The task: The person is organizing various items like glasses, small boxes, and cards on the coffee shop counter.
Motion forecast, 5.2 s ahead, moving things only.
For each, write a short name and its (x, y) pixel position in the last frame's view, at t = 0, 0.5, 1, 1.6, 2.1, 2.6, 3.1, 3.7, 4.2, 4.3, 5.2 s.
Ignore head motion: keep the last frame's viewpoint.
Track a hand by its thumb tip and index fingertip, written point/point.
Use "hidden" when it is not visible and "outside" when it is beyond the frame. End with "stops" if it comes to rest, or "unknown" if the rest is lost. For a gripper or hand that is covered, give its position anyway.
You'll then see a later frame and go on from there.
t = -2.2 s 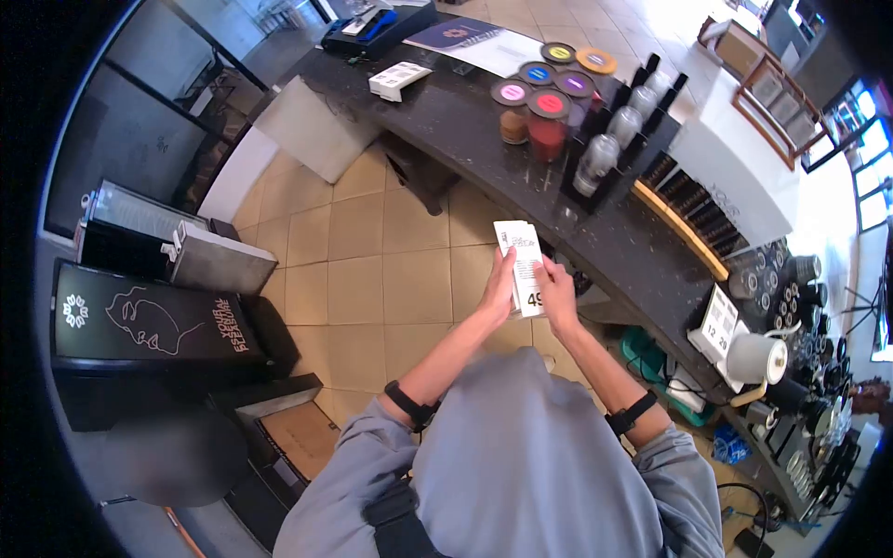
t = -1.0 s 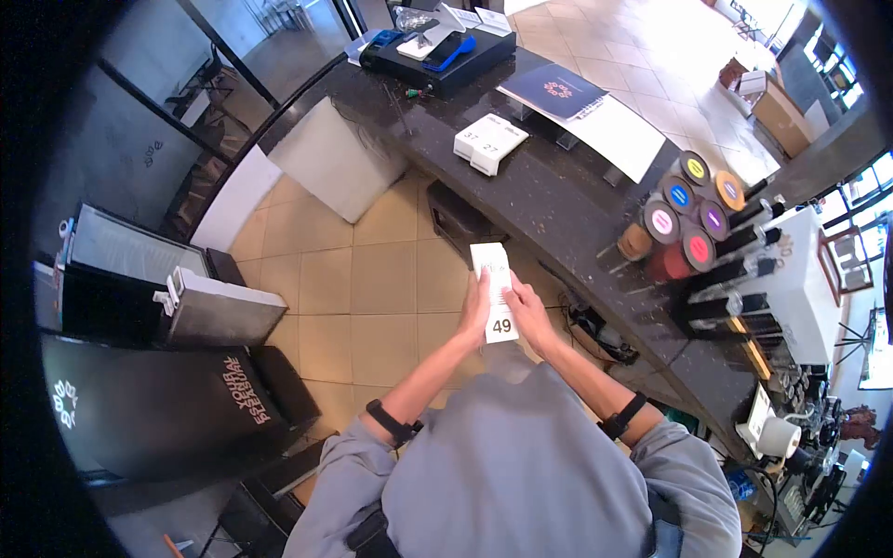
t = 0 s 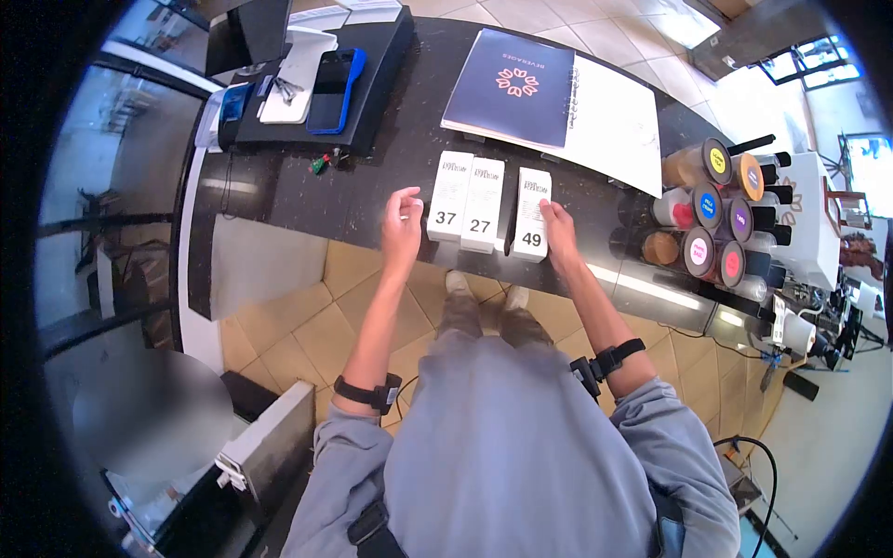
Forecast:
stack of white number cards (49 on top): (532, 213) (513, 196) (516, 192) (549, 175) stops
stack of white number cards (37 on top): (449, 194) (450, 185) (454, 178) (489, 156) stops
stack of white number cards (27 on top): (483, 202) (483, 193) (485, 188) (519, 165) stops
stack of white number cards (12 on top): (801, 296) (801, 296) (801, 296) (801, 296) (801, 296) (801, 296) (801, 296) (799, 309) stops
left hand: (418, 203)/(419, 191) (439, 179)/(439, 162) (443, 175)/(444, 162) (500, 168)/(509, 156) (729, 358)/(725, 355) (746, 356)/(742, 357) (807, 316)/(802, 303) (808, 316)/(805, 307) (804, 321)/(800, 310) (804, 321)/(801, 309) (799, 301)/(798, 302)
right hand: (542, 203)/(532, 207) (523, 182)/(529, 171) (525, 176)/(538, 165) (620, 253)/(607, 249) (640, 411)/(634, 409) (673, 426)/(669, 420) (785, 368)/(786, 364) (814, 326)/(817, 319) (808, 326)/(809, 324) (811, 326)/(811, 325) (802, 319)/(814, 312)

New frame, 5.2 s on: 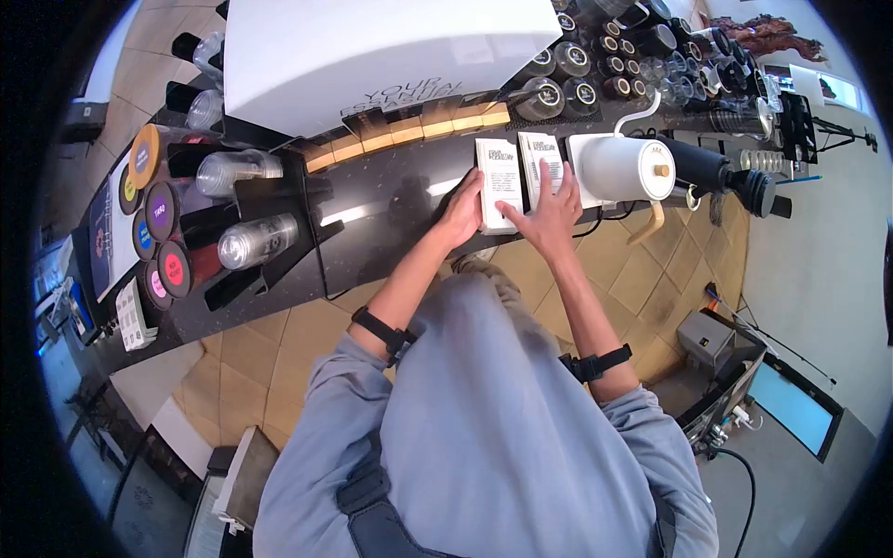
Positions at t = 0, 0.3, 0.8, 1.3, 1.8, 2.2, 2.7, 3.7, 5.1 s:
stack of white number cards (12 on top): (500, 186) (490, 185) (479, 193) (471, 193) (462, 197) (463, 198) (457, 202) (460, 202) (429, 197)
stack of white number cards (29 on top): (541, 170) (547, 178) (547, 178) (547, 178) (547, 178) (547, 178) (547, 178) (547, 178) (507, 194)
left hand: (482, 171)/(499, 167) (476, 176)/(484, 170) (451, 184)/(460, 177) (443, 193)/(442, 180) (432, 193)/(426, 181) (431, 196)/(424, 181) (418, 192)/(427, 185) (430, 191)/(436, 183) (424, 194)/(398, 155)
right hand: (505, 202)/(552, 164) (481, 212)/(504, 173) (490, 213)/(525, 177) (495, 203)/(506, 191) (488, 206)/(499, 192) (495, 209)/(504, 196) (479, 215)/(489, 198) (473, 213)/(481, 196) (504, 210)/(522, 188)

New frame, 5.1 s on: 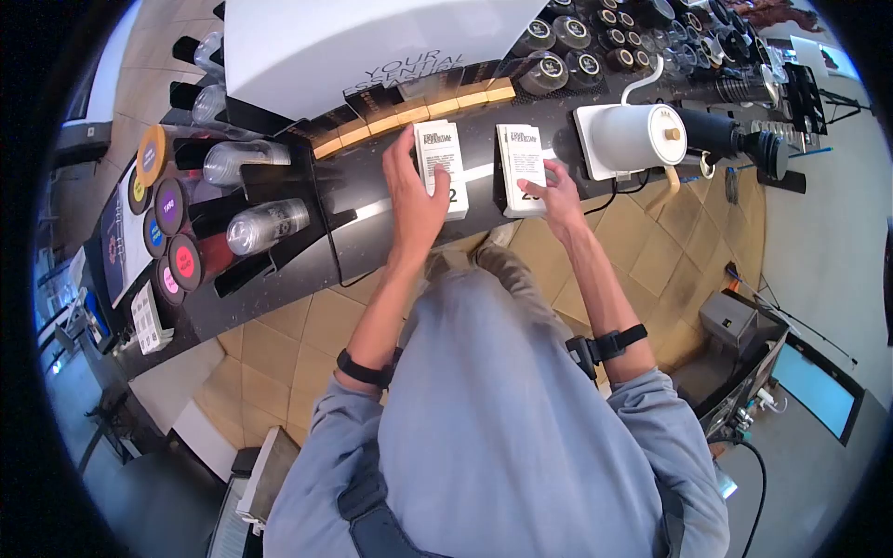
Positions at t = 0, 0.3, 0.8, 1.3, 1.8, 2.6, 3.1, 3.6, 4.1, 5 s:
stack of white number cards (29 on top): (522, 170) (525, 166) (512, 166) (515, 164) (516, 165) (486, 164) (452, 174) (464, 274) (438, 438) (338, 509)
left hand: (436, 167)/(408, 129) (505, 162)/(504, 152) (490, 159)/(499, 148) (507, 162)/(505, 147) (496, 155)/(496, 143) (491, 165)/(484, 158) (442, 174)/(420, 161) (470, 276)/(455, 255) (415, 437)/(402, 415) (309, 511)/(306, 499)
right hand: (519, 185)/(537, 163) (528, 192)/(534, 164) (527, 183)/(530, 166) (528, 183)/(525, 162) (537, 184)/(535, 163) (488, 177)/(487, 159) (461, 186)/(471, 169) (470, 290)/(460, 270) (450, 441)/(435, 431) (338, 513)/(331, 503)

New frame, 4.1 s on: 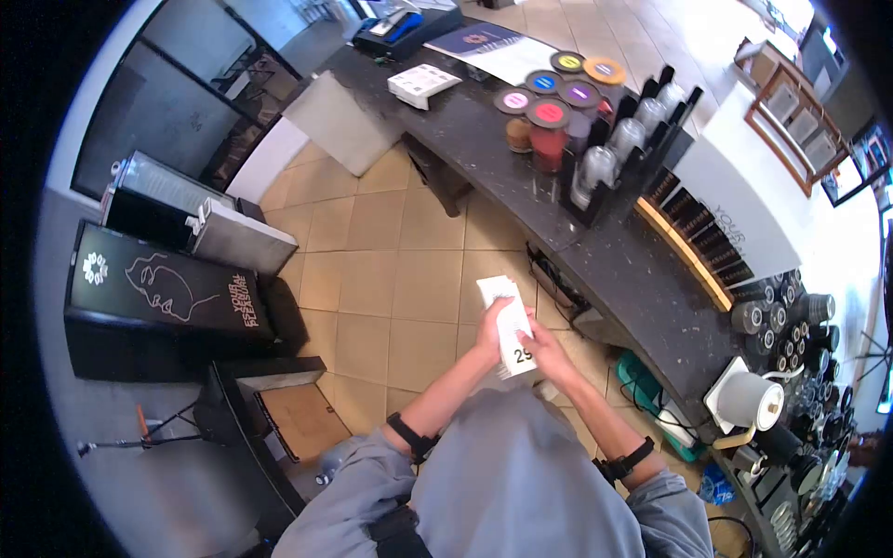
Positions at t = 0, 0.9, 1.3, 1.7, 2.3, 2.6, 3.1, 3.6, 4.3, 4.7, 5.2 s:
stack of white number cards (49 on top): (435, 86) (435, 86) (435, 86) (435, 86) (435, 86) (451, 75) (450, 74) (445, 69) (442, 65) (439, 62) (437, 58)
stack of white number cards (37 on top): (412, 77) (412, 77) (412, 77) (412, 77) (428, 62) (429, 58) (428, 56) (426, 53) (424, 50) stops
stack of white number cards (27 on top): (423, 81) (423, 81) (423, 81) (423, 81) (423, 81) (445, 79) (445, 76) (440, 70) (437, 64) (434, 62) (431, 58)
stack of white number cards (29 on top): (508, 325) (273, 246) (309, 142) (388, 53) (428, 28) (426, 25) (429, 34) stops
left hand: (507, 298)/(513, 284) (307, 220)/(321, 216) (333, 139)/(345, 138) (366, 65)/(373, 67) (419, 46)/(426, 46) stops
right hand: (518, 334)/(512, 320) (319, 251)/(325, 245) (339, 158)/(341, 159) (413, 84)/(419, 81) (451, 57)/(465, 60) stops

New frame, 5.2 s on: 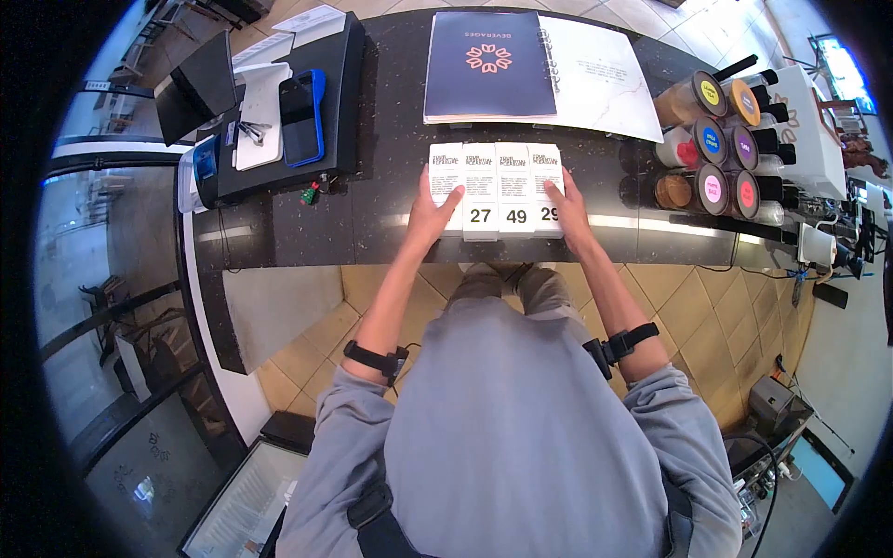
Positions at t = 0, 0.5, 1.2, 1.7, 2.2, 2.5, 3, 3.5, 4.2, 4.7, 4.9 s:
stack of white number cards (49 on top): (515, 188) (514, 187) (513, 186) (514, 185) (512, 186) (513, 183) (510, 183) (572, 172) stops
stack of white number cards (37 on top): (445, 187) (444, 186) (446, 189) (445, 188) (443, 186) (443, 183) (441, 183) (525, 172) stops
stack of white number cards (27 on top): (480, 188) (479, 187) (480, 186) (480, 185) (477, 184) (478, 182) (477, 183) (548, 172) stops
stack of white number cards (29 on top): (547, 188) (546, 187) (544, 188) (545, 187) (542, 186) (543, 183) (543, 184) (594, 173) stops
left hand: (461, 188)/(431, 166) (458, 185)/(432, 166) (462, 189)/(430, 168) (460, 186)/(434, 165) (457, 182)/(430, 161) (459, 180)/(431, 159) (456, 184)/(421, 159) (679, 268)/(682, 253) (813, 304)/(807, 300) (839, 256)/(840, 252) (847, 243)/(850, 236)
right hand: (546, 182)/(553, 166) (546, 179)/(554, 164) (544, 182)/(553, 166) (544, 179)/(552, 164) (541, 178)/(549, 163) (540, 175)/(551, 159) (550, 174)/(562, 164) (703, 292)/(695, 296) (745, 335)/(740, 336) (847, 237)/(849, 228) (852, 217)/(856, 208)

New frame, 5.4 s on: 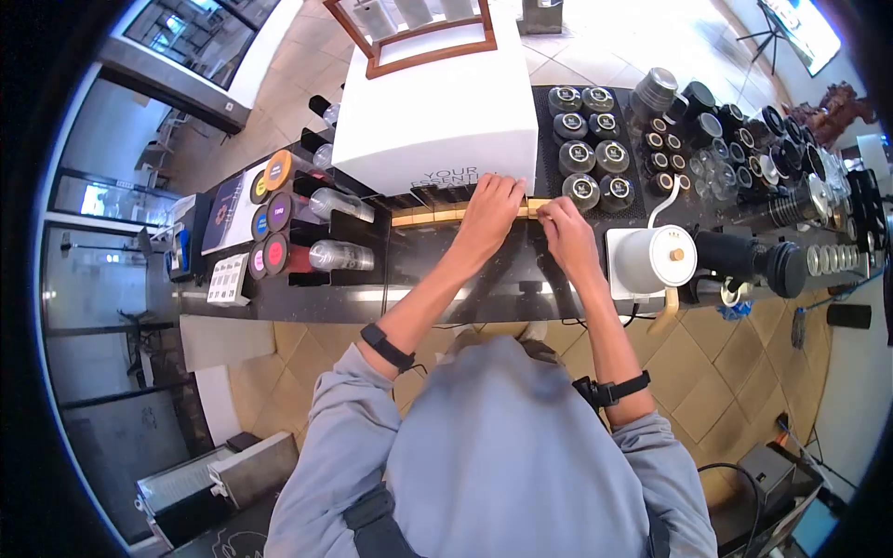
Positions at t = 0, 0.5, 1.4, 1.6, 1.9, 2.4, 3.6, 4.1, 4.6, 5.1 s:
dark sign holder with wooden base: (540, 206) (545, 241) (404, 426) (355, 423) (285, 376) (254, 293) (258, 258) (260, 241) stops
dark sign holder with wooden base: (516, 205) (522, 230) (375, 430) (343, 451) (294, 416) (242, 310) (249, 259) (252, 243) stops
left hand: (506, 203)/(521, 179) (529, 244)/(537, 233) (340, 456)/(338, 447) (310, 466)/(307, 460) (263, 430)/(261, 426) (208, 319)/(208, 315) (210, 258)/(212, 255) (204, 253)/(203, 244) (225, 286)/(225, 286) (344, 373)/(349, 366)
right hand: (546, 219)/(545, 212) (553, 273)/(547, 259) (359, 440)/(363, 435) (317, 445)/(319, 439) (256, 398)/(255, 393) (223, 305)/(222, 302) (221, 258)/(222, 255) (216, 259)/(215, 250) (353, 363)/(356, 369) (429, 448)/(425, 448)

